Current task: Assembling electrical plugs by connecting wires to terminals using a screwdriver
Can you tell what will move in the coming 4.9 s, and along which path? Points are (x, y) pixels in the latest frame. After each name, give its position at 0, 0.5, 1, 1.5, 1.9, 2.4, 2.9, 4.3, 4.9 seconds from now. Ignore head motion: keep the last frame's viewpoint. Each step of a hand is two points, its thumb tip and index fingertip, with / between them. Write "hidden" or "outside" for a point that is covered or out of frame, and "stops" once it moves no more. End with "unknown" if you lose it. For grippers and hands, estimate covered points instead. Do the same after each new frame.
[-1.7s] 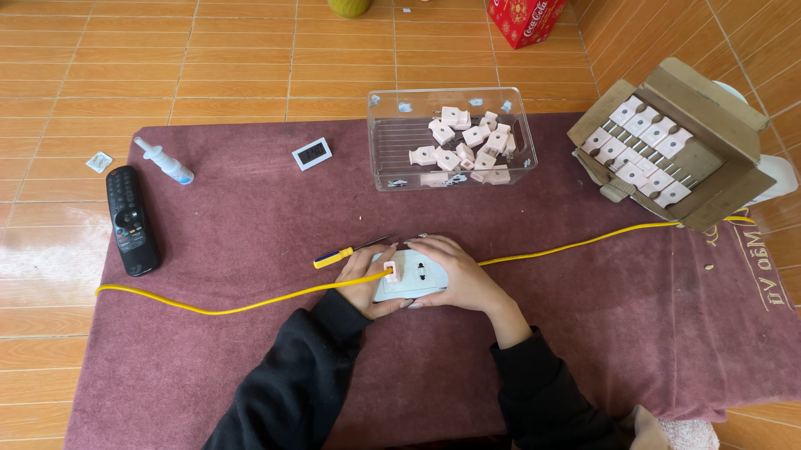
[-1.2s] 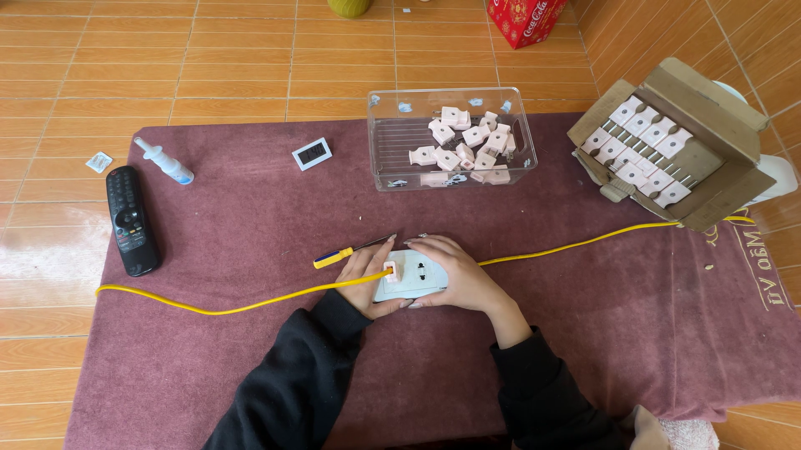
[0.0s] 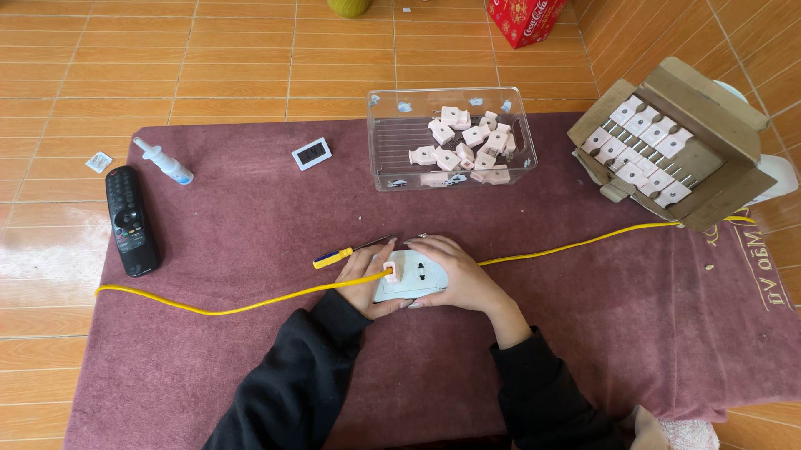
white double socket box with cord: (412, 275) (412, 275) (411, 276) (411, 276) (411, 276) (411, 276) (411, 276) (542, 226) (551, 242)
pale pink plug housing: (392, 271) (392, 271) (392, 271) (392, 271) (392, 271) (392, 271) (392, 271) (401, 287) (410, 285)
left hand: (408, 304)/(394, 242) (408, 304)/(396, 246) (408, 305)/(395, 244) (408, 306)/(395, 245) (408, 306)/(394, 245) (409, 305)/(395, 246) (407, 306)/(393, 244) (408, 297)/(408, 265) (414, 298)/(415, 262)
right hand: (415, 309)/(411, 245) (415, 309)/(410, 245) (415, 310)/(411, 246) (415, 310)/(410, 247) (415, 311)/(411, 246) (415, 310)/(409, 245) (415, 310)/(410, 246) (520, 244)/(565, 220) (417, 261)/(407, 283)

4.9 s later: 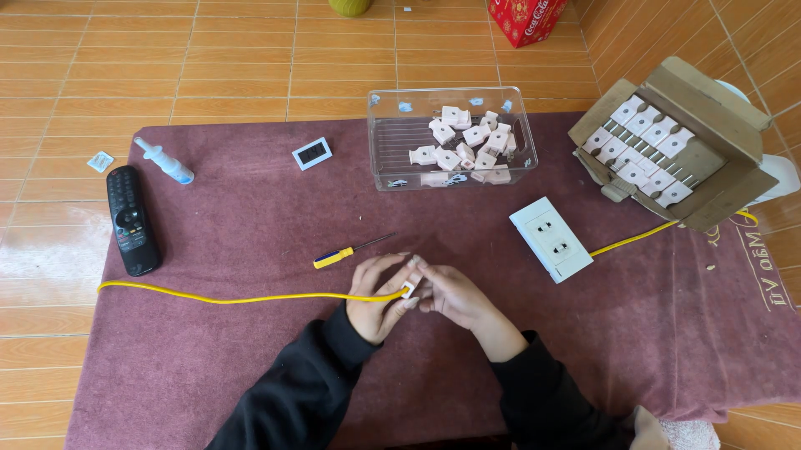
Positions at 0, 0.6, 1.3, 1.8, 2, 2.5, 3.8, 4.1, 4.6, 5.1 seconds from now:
pale pink plug housing: (412, 284) (452, 254) (445, 244) (435, 248) stops
yellow cable with stripped end: (253, 299) (270, 322) (270, 303) (270, 306) (270, 307) (269, 299) stops
yellow-handled screwdriver: (343, 255) (343, 255) (351, 253) (378, 269) (378, 268) (374, 272) (372, 268) stops
left hand: (416, 297)/(417, 261) (406, 316)/(398, 314) (352, 257)/(357, 244) (375, 275)/(381, 265) (374, 274)/(382, 265) (358, 261)/(373, 256) (373, 268)/(376, 263) (365, 259)/(373, 270) (377, 270)/(378, 258) (380, 270)/(380, 252)
right hand: (418, 260)/(409, 282) (459, 235)/(442, 237) (452, 236)/(438, 224) (447, 242)/(430, 230) (443, 245)/(429, 231) (433, 259)/(435, 236) stops

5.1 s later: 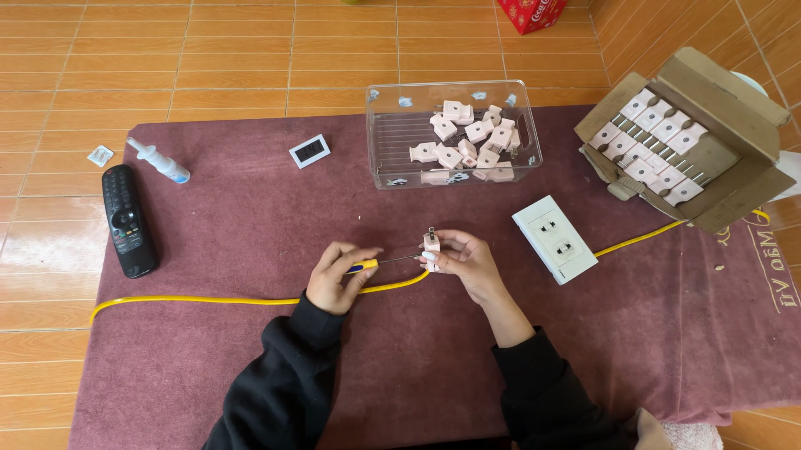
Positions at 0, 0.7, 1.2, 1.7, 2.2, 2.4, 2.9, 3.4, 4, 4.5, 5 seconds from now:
pale pink plug housing: (432, 250) (430, 251) (431, 249) (432, 250) (431, 251) (439, 246) (438, 254) (469, 232) stops
yellow-handled screwdriver: (370, 264) (371, 267) (370, 264) (370, 263) (370, 269) (365, 259) (386, 300) (389, 306) (387, 303) (380, 278) (370, 270)
metal plug prong: hidden hidden hidden hidden hidden hidden hidden (433, 245) (432, 239) (433, 227) (428, 231)
left hand: (376, 270)/(376, 252) (371, 268)/(376, 263) (377, 268)/(377, 246) (371, 267)/(375, 257) (363, 261)/(370, 272) (360, 257)/(362, 256) (392, 297)/(384, 293) (393, 296)/(385, 296) (392, 292)/(385, 291) (388, 284)/(382, 265) (375, 275)/(375, 265)
right hand: (429, 256)/(432, 235) (429, 256)/(431, 236) (428, 256)/(431, 235) (430, 255)/(434, 234) (428, 256)/(434, 235) (427, 256)/(434, 227) (427, 255)/(427, 241) (453, 235)/(464, 214) (427, 252)/(430, 245) (436, 241)/(439, 229) (435, 243)/(437, 234)

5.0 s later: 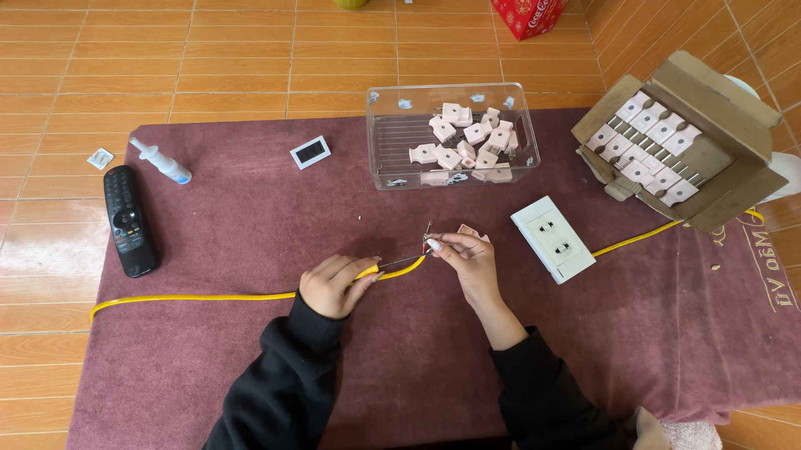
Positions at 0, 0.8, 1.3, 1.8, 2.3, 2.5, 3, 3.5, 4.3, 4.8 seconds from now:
yellow-handled screwdriver: (372, 269) (375, 268) (373, 263) (373, 264) (369, 268) (370, 265) (367, 268) (380, 300) stops
metal plug prong: (428, 231) (421, 237) (421, 238) (421, 239) (424, 242) (425, 242) (423, 243) (423, 243) (425, 247) (422, 250)
left hand: (376, 274)/(376, 264) (375, 273)/(379, 266) (371, 268)/(376, 261) (369, 269)/(375, 264) (367, 271)/(371, 258) (364, 265)/(372, 260) (359, 257)/(359, 273) (384, 292)/(378, 291) stops

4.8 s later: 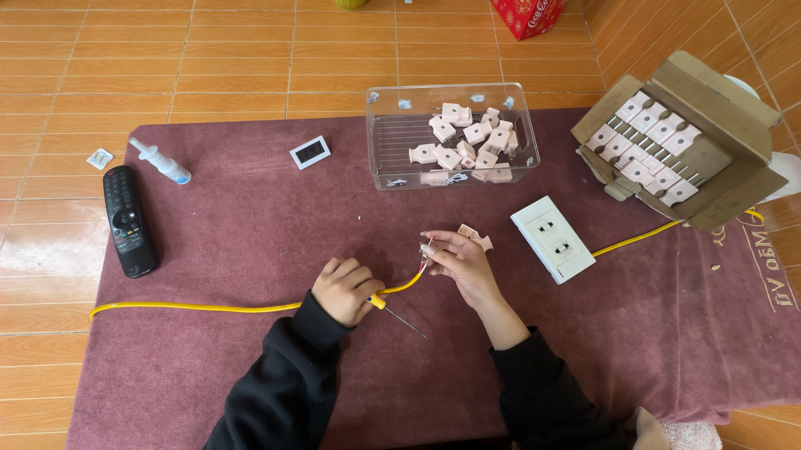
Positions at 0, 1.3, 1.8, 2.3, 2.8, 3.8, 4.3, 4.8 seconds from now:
yellow-handled screwdriver: (379, 302) (376, 302) (378, 304) (365, 269) (364, 267) (364, 269) (360, 266) (375, 295)
metal plug prong: (423, 249) (425, 241) (422, 244) (420, 263) (419, 266) (419, 268) (420, 266) (411, 253)
left hand: (384, 288)/(376, 289) (383, 287)/(377, 286) (386, 288)/(380, 287) (365, 274)/(369, 264) (365, 271)/(374, 257) (364, 271)/(366, 260) (370, 274)/(357, 266) (375, 291)/(372, 287)
right hand: (429, 253)/(427, 236) (439, 242)/(445, 224) (435, 242)/(427, 233) (431, 246)/(422, 241) (426, 253)/(425, 248) (426, 255)/(425, 250) (427, 252)/(425, 247) (428, 247)/(423, 241)

